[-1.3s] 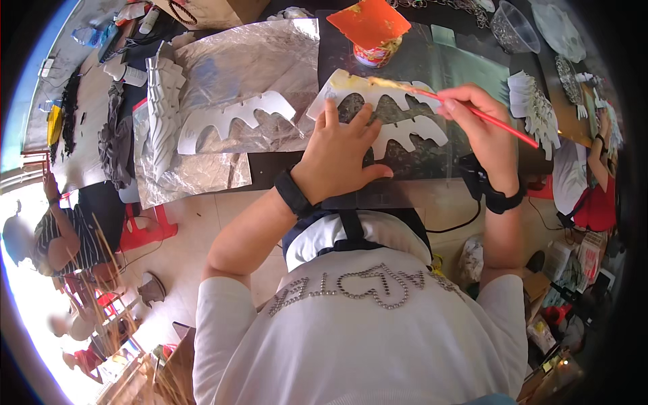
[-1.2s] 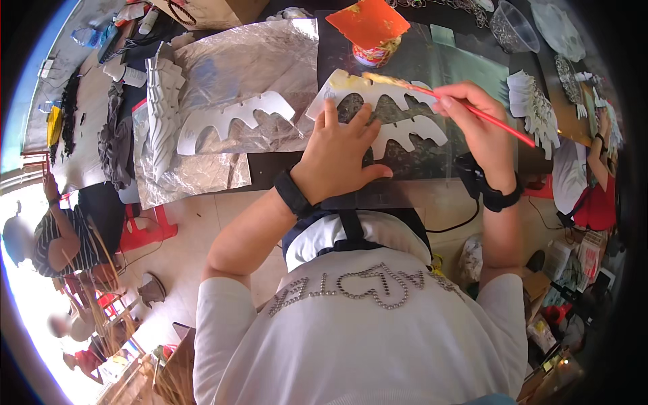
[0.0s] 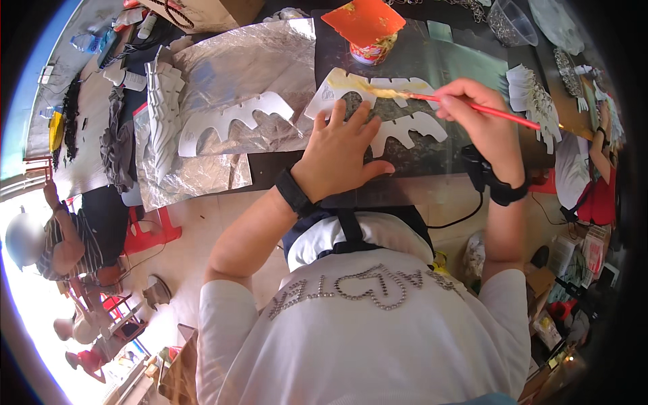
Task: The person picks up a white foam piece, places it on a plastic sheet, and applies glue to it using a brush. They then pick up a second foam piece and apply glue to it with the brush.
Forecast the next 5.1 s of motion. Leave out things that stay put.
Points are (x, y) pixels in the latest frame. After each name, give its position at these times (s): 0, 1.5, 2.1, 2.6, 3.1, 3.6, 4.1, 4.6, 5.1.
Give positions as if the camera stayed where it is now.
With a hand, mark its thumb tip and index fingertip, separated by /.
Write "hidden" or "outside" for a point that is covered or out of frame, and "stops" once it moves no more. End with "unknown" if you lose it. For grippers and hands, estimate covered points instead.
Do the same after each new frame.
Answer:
red-handled glue brush: (453, 102) (460, 110) (469, 110) (514, 106) (504, 106) (508, 98) (522, 83) (488, 87) (536, 87)
orange square lid: (363, 21) (363, 21) (363, 21) (363, 21) (363, 21) (385, 12) stops
left hand: (386, 167)/(377, 120) (394, 164)/(382, 117) (408, 166)/(403, 119) (402, 164)/(396, 119) (376, 116)/(381, 76) (372, 18)/(364, 16) (374, 22)/(366, 18) stops
right hand: (442, 92)/(435, 93) (458, 104)/(451, 101) (465, 104)/(456, 102) (541, 112)/(524, 108) (535, 108)/(515, 106) (522, 97)/(506, 93) (521, 74)/(509, 72) (478, 73)/(472, 73) (544, 90)/(534, 81)

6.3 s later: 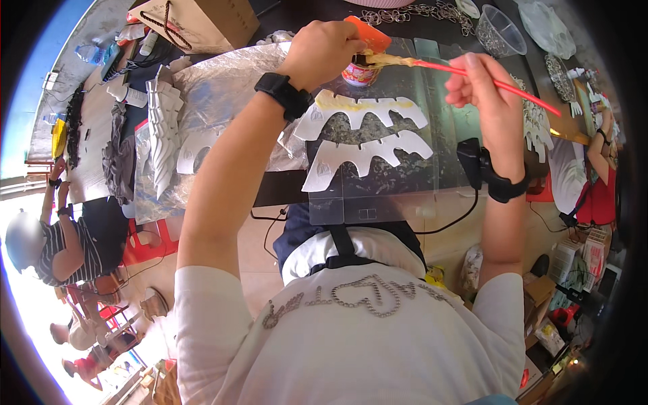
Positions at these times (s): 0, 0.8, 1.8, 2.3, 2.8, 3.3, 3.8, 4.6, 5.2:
red-handled glue brush: (466, 73) (475, 77) (445, 117) (443, 118) (456, 126) (446, 121) (447, 117) (434, 115) (439, 119)
orange square lid: (368, 33) (366, 34) (351, 46) stops
left hand: (360, 46)/(353, 41) (360, 50)/(352, 45) (383, 182)/(374, 144) (384, 181)/(381, 140) (395, 176)/(395, 133) stops
right hand: (469, 55)/(451, 66) (473, 57)/(463, 69) (460, 109)/(444, 112) (448, 108)/(437, 111) (447, 118)/(437, 119) (448, 117)/(438, 118) (444, 108)/(433, 111) (435, 110)/(424, 116) (431, 110)/(421, 115)

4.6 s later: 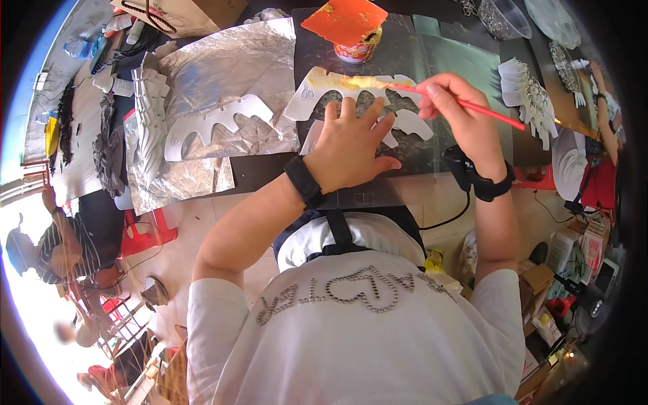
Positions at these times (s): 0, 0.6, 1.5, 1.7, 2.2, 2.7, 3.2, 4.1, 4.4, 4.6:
red-handled glue brush: (435, 94) (441, 98) (447, 102) (458, 99) (451, 102) (470, 106) (473, 100) (466, 106) (477, 109) (480, 104)
left hand: (392, 163)/(391, 116) (392, 162)/(390, 116) (391, 162)/(389, 116) (391, 162)/(389, 116) (390, 161)/(388, 117) (389, 162)/(389, 116) (393, 161)/(389, 116) (410, 165)/(400, 119) (409, 161)/(408, 116) (413, 165)/(413, 115)
right hand: (436, 88)/(424, 94) (432, 89)/(421, 94) (444, 92)/(435, 95) (447, 88)/(438, 90) (447, 93)/(439, 97) (456, 95)/(449, 98) (465, 93)/(457, 96) (461, 99)/(452, 101) (468, 99)/(458, 101) (481, 96)/(468, 97)

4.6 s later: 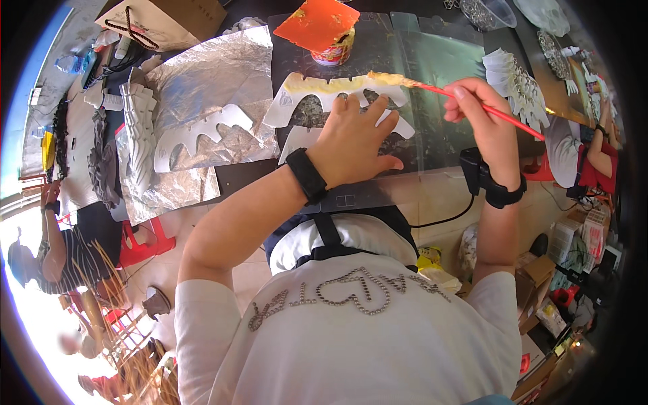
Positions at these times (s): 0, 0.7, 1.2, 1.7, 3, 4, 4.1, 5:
red-handled glue brush: (461, 97) (462, 101) (466, 98) (470, 99) (495, 80) (448, 29) (450, 30) (461, 54)
orange square lid: (317, 24) (317, 24) (317, 24) (317, 24) (317, 24) (330, 11) (330, 11) (328, 18)
left hand: (396, 165)/(394, 114) (400, 160)/(400, 111) (399, 159)/(397, 111) (398, 159)/(396, 111) (356, 107)/(362, 69) (328, 27)/(322, 29) (328, 27)/(322, 29) (339, 52)/(324, 34)
right hand: (461, 90)/(448, 91) (460, 92)/(450, 95) (464, 91)/(454, 95) (461, 87)/(451, 91) (531, 85)/(508, 79) (439, 7)/(426, 22) (446, 8)/(431, 23) (488, 44)/(465, 48)

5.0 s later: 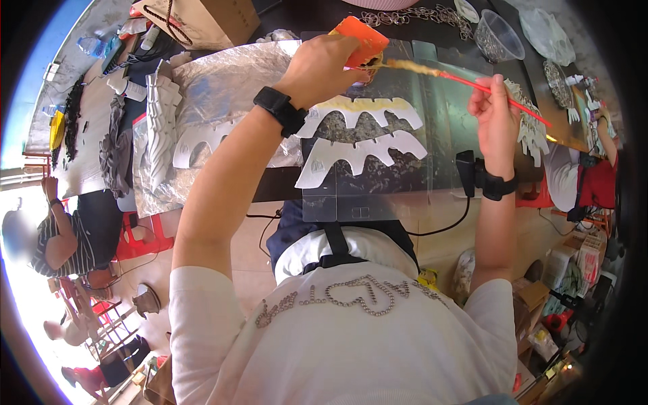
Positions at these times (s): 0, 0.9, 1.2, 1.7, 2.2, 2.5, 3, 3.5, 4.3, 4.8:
red-handled glue brush: (473, 85) (463, 109) (474, 111) (481, 117) (482, 108) (472, 106) (491, 101) (491, 129) (405, 152) (409, 158)
orange square lid: (360, 42) (352, 52) stops
left hand: (366, 74)/(353, 55) (407, 173)/(411, 134) (407, 176)/(411, 135) (408, 178)/(411, 136) (408, 180)/(410, 137) (408, 182)/(410, 137) (408, 183)/(407, 140) (356, 228)/(360, 183) (356, 232)/(357, 184) (359, 225)/(356, 180)
right hand: (498, 77)/(477, 79) (484, 98)/(465, 106) (484, 98)/(468, 106) (485, 102)/(471, 111) (496, 95)/(478, 101) (478, 93)/(462, 100) (516, 104)/(496, 99) (530, 142)/(513, 139) (418, 143)/(404, 151) (411, 146)/(399, 152)

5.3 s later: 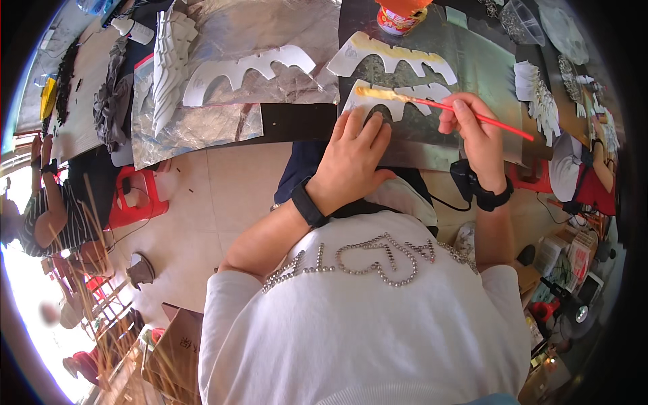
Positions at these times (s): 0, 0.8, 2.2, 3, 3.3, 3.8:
red-handled glue brush: (448, 108) (467, 114) (537, 96) (510, 48) (470, 18) (507, 47)
orange square lid: (404, 4) (404, 4) (404, 4) outside stops
left hand: (387, 175)/(390, 127) (399, 175)/(405, 123) (385, 182)/(394, 131) outside stops
right hand: (463, 104)/(449, 104) (479, 117)/(472, 113) (563, 117)/(552, 107) (516, 44)/(502, 42) (458, 8)/(455, 17) (527, 44)/(510, 45)

